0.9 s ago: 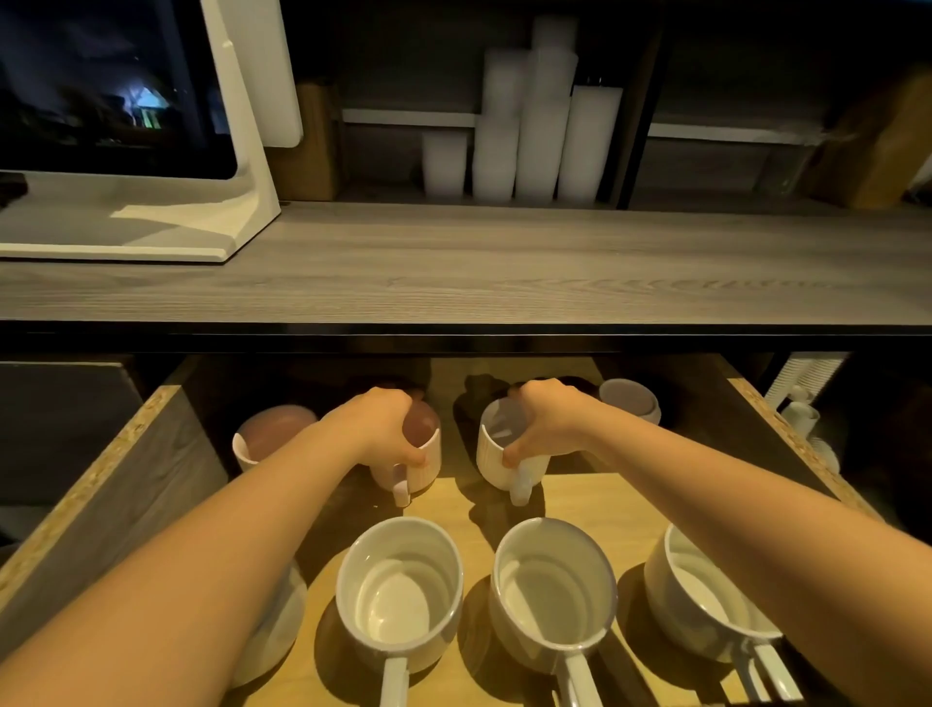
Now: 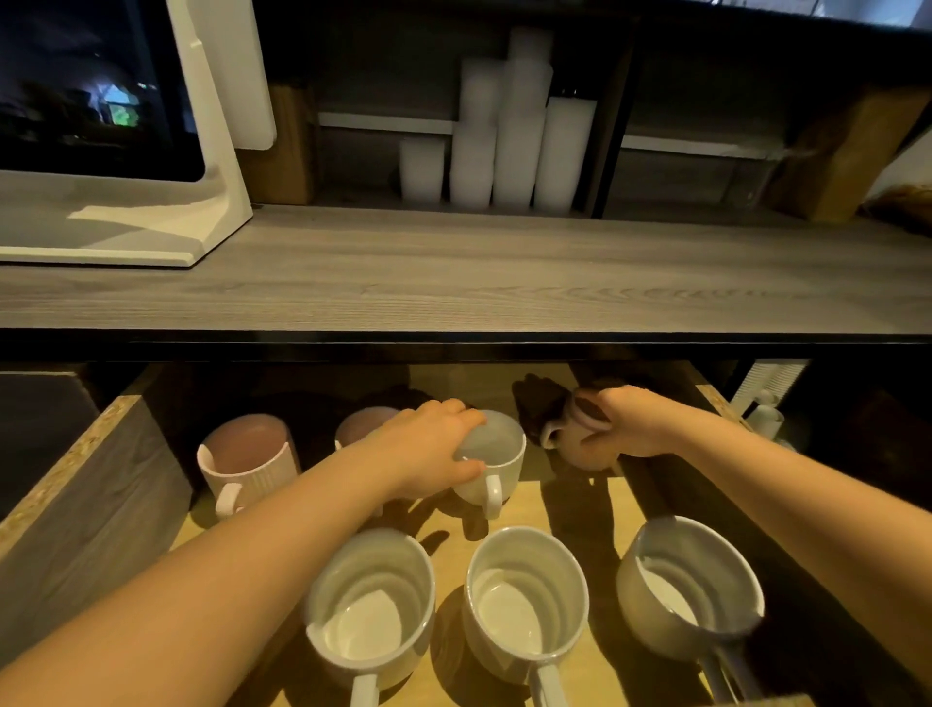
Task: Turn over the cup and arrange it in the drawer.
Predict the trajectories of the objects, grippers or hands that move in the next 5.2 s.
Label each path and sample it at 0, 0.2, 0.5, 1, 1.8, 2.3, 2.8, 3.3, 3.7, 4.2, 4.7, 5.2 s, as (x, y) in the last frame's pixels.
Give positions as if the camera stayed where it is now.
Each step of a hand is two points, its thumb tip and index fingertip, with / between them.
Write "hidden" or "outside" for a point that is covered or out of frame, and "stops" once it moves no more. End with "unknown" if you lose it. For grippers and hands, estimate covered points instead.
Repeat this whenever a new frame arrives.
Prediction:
pink ribbed mug: (585, 433) (587, 431) (592, 438) (586, 436) (577, 421) (584, 418) (576, 418) (601, 451) (618, 450) (605, 456) (610, 457) (731, 677)
left hand: (491, 455)/(496, 400) (502, 463)/(511, 409) (494, 457)/(504, 404) (506, 434)/(507, 397) (554, 388)/(555, 377) (552, 382)/(553, 363) (546, 440)/(539, 365) (582, 489)/(574, 389) (499, 465)/(491, 393) (490, 452)/(485, 398) (497, 449)/(486, 395) (479, 478)/(475, 430)
right hand: (579, 443)/(581, 430) (590, 446)/(590, 427) (586, 450)/(595, 420) (585, 466)/(569, 368) (564, 421)/(562, 340) (547, 433)/(551, 350) (560, 427)/(551, 358) (557, 446)/(553, 384) (586, 460)/(597, 390) (589, 460)/(591, 413) (587, 453)/(589, 403) (533, 488)/(513, 435)

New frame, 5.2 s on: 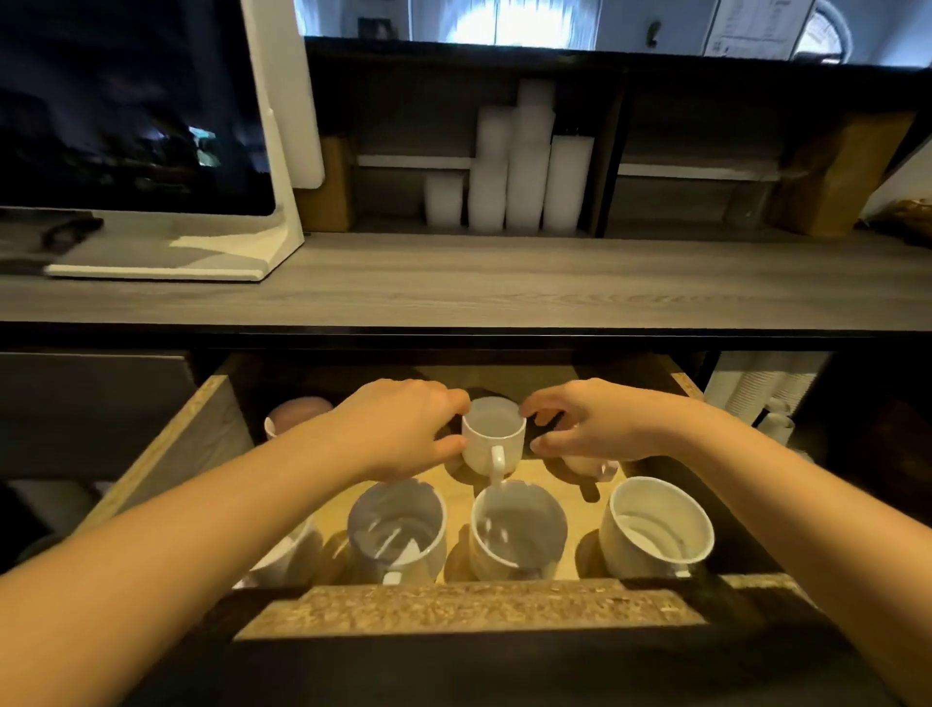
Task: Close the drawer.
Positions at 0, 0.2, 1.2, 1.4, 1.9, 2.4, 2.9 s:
wooden drawer: (459, 568) (459, 568) (459, 551) (461, 517) (462, 452) (459, 444) (458, 418)
left hand: (477, 428)/(476, 396) (459, 484)/(471, 423) (411, 522)/(393, 500) (422, 477)/(402, 456) (446, 405)/(418, 349) (447, 385)/(409, 334) (442, 373)/(414, 335)
right hand: (520, 439)/(508, 404) (493, 485)/(471, 441) (514, 512)/(526, 508) (510, 467)/(519, 461) (493, 376)/(502, 349) (473, 404)/(497, 328) (472, 386)/(486, 330)

